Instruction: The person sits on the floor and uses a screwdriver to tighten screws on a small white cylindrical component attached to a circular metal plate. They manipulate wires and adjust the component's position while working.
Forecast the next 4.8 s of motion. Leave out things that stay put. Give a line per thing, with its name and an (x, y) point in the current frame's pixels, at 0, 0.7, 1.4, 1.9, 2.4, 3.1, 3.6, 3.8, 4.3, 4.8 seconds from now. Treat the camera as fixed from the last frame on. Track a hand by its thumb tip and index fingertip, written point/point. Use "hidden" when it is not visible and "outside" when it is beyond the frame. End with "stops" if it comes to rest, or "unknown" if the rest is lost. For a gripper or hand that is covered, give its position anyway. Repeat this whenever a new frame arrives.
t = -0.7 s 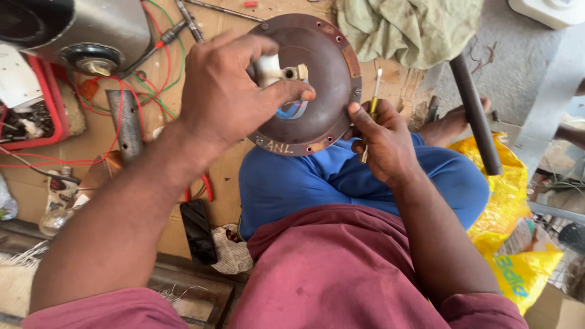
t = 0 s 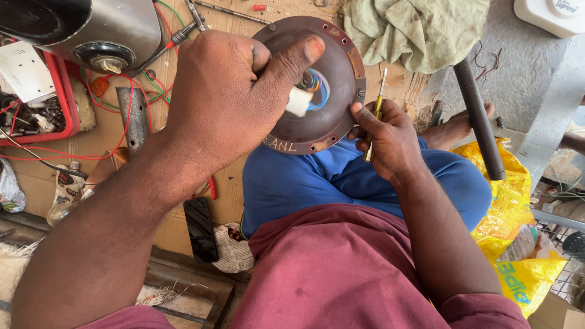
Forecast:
round brown metal motor housing: (302, 85) (297, 83) (301, 100) (310, 92) (317, 86) (313, 88) (309, 101) (308, 102) (300, 96) (285, 93)
white cylindrical capacitor: (296, 101) (313, 75) (297, 105) (310, 70) (310, 64) (309, 65) (309, 78) (307, 77) (291, 77) (275, 69)
yellow screwdriver: (375, 115) (373, 113) (388, 132) (390, 143) (331, 144) (314, 135) (320, 149) (323, 159) (335, 145) (291, 141)
hammer with dark metal handle: (475, 110) (475, 110) (475, 110) (475, 110) (475, 110) (475, 110) (465, 106) (464, 102) (475, 117) (475, 117)
left hand: (316, 53)/(265, 101) (306, 59)/(262, 94) (276, 131)/(315, 78) (315, 122)/(317, 53) (296, 83)/(292, 57) (316, 115)/(301, 113) (321, 124)/(299, 71) (323, 125)/(314, 80) (327, 125)/(292, 70) (296, 126)/(269, 67)
right hand: (357, 105)/(360, 112) (355, 109)/(357, 112) (396, 132)/(385, 118) (395, 146)/(381, 136) (339, 148)/(329, 134) (421, 99)/(415, 95) (444, 111)/(461, 105) (445, 107)/(465, 95) (363, 171)/(345, 151) (357, 129)/(353, 120)

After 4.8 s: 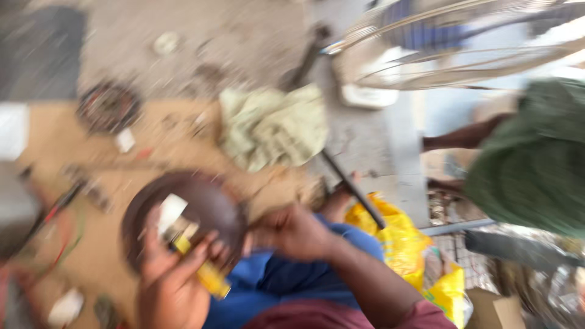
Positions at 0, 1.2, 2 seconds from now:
round brown metal motor housing: (185, 227) (202, 226) (150, 274)
white cylindrical capacitor: (170, 212) (186, 216) (186, 216)
yellow screwdriver: (201, 267) (237, 249) (211, 270)
hammer with dark metal handle: (349, 185) (387, 227) (326, 270)
left hand: (202, 252)/(166, 210) (157, 229)/(202, 200) (8, 325)/(126, 241)
right hand: (263, 229)/(259, 220) (392, 246)/(378, 235) (310, 238)/(304, 219)

